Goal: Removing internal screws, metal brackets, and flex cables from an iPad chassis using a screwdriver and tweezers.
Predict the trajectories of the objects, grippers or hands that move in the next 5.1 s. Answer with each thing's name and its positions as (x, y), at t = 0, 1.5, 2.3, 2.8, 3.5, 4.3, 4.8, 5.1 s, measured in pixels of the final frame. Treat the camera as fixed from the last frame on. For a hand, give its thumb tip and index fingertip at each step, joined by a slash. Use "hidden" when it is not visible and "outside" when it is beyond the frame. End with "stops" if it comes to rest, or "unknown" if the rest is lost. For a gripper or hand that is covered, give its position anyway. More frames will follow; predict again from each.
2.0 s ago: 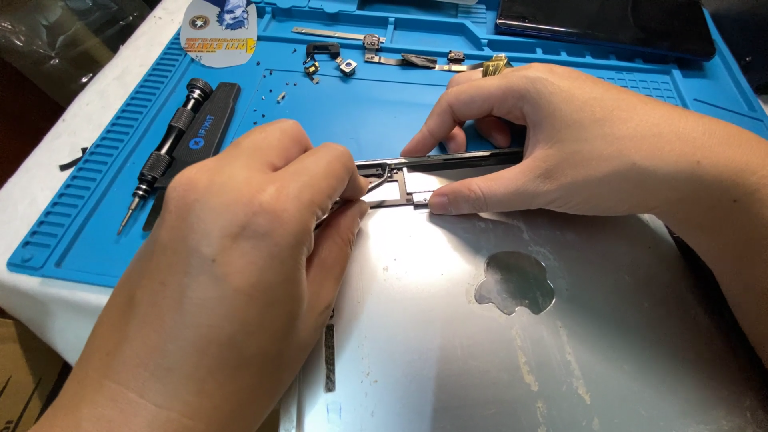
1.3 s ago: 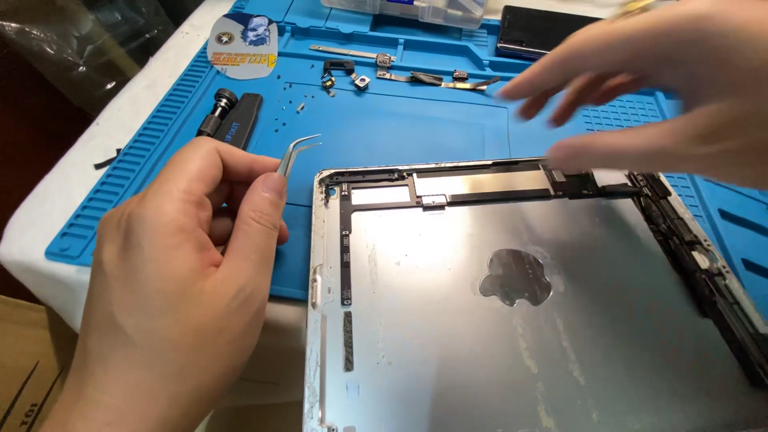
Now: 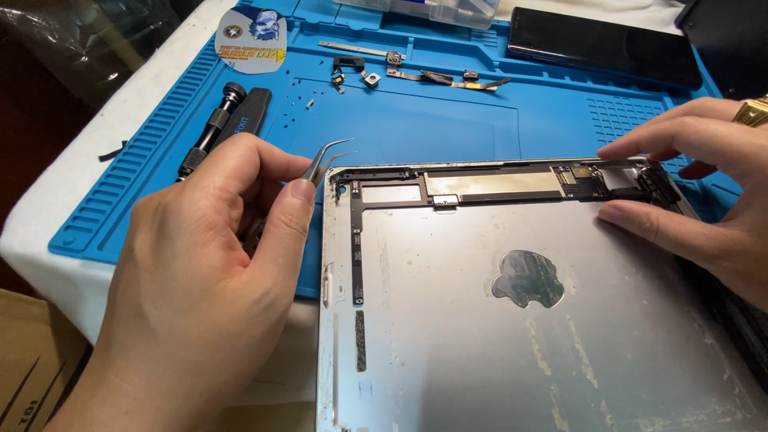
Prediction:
curved metal tweezers: (314, 170) (313, 167) (322, 244) (325, 261) (336, 258) (303, 160) (436, 429) outside
long iPad logic board: (492, 185) (493, 182) (484, 182) (486, 183) (491, 189) (513, 127) (555, 66) (513, 129)
left hand: (305, 187)/(312, 197) (301, 182)/(311, 195) (372, 311)/(293, 309) (368, 302)/(321, 329) (365, 305)/(327, 331) (380, 311)/(346, 322) (414, 323)/(388, 329) (414, 327)/(391, 329)
right hand: (603, 214)/(605, 156) (535, 187)/(543, 163) (538, 193)/(547, 180) (535, 197)/(551, 183) (536, 204)/(552, 168) (560, 176)/(518, 116) (563, 151)/(547, 134) (554, 128)/(538, 157)

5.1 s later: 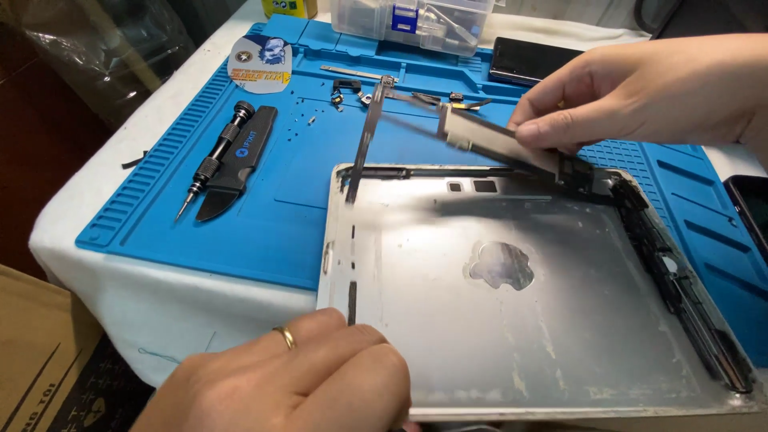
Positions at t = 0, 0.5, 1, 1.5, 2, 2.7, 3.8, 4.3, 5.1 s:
curved metal tweezers: (432, 427) (302, 227) (350, 135) (382, 12) (552, 25) (166, 81) (177, 132) stops
silver iPad chassis: (506, 276) (490, 245) (497, 255) (491, 200) (539, 197) (513, 203) stops
long iPad logic board: (494, 142) (520, 147) (597, 204) (636, 230) (594, 253) (610, 278) stops
black precision screwdriver: (215, 155) (215, 155) (215, 155) (215, 155) (215, 155) (215, 155) (220, 124) (237, 113) (269, 158)
left hand: (402, 309)/(381, 310) (298, 255)/(284, 254) (386, 202)/(334, 210) (401, 87)/(361, 68) (539, 105)/(514, 62) (161, 81)/(153, 94) (208, 134)/(189, 130) (168, 40)/(208, 99) (196, 93)/(228, 131)
right hand: (527, 140)/(516, 166) (554, 149)/(531, 158) (616, 214)/(599, 202) (541, 166)/(509, 174) (694, 271)/(599, 270) unknown

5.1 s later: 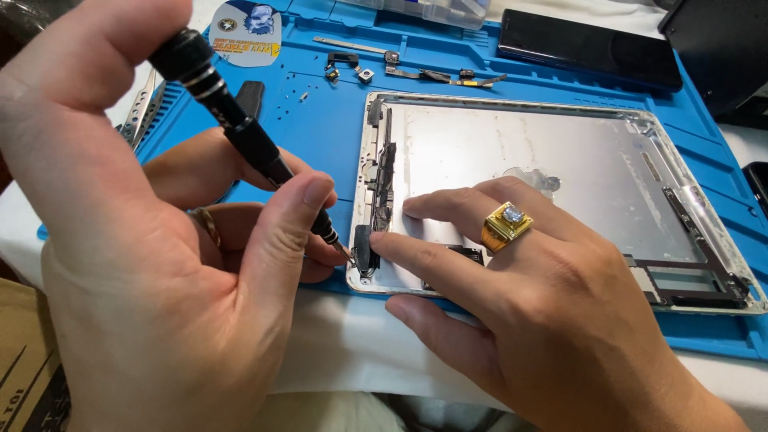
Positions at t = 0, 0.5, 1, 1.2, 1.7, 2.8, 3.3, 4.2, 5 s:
black precision screwdriver: (254, 144) (273, 147) (305, 146) (312, 152) (306, 143) (272, 146) (266, 138) (277, 138) (280, 149)
left hand: (165, 61)/(207, 109) (181, 55)/(213, 94) (183, 58)/(211, 87) (182, 51)/(205, 78) (187, 74)/(204, 85) (222, 117)/(217, 100) (221, 132)/(211, 106) (233, 141)/(207, 96) (234, 117)/(193, 53)
right hand: (391, 297)/(381, 239) (390, 295)/(377, 238) (392, 296)/(378, 236) (393, 293)/(387, 253) (397, 293)/(424, 275) stops

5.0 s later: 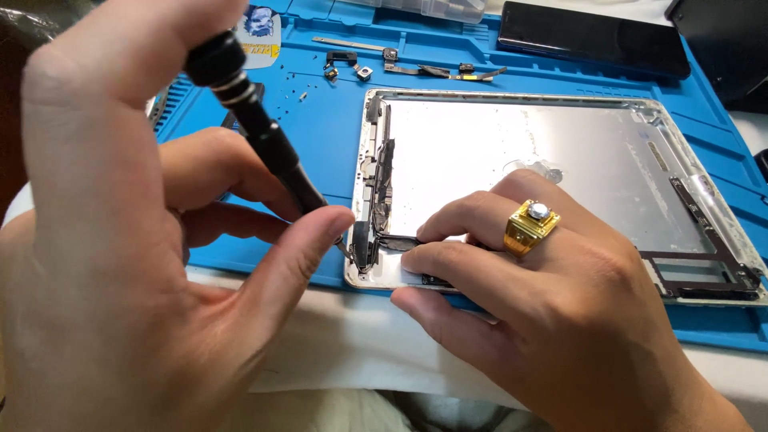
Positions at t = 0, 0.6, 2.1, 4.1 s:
black precision screwdriver: (274, 146) (268, 154) (244, 150) (280, 138)
left hand: (228, 116)/(188, 55) (244, 146)/(196, 74) (270, 168)/(195, 73) (291, 363)/(239, 334)

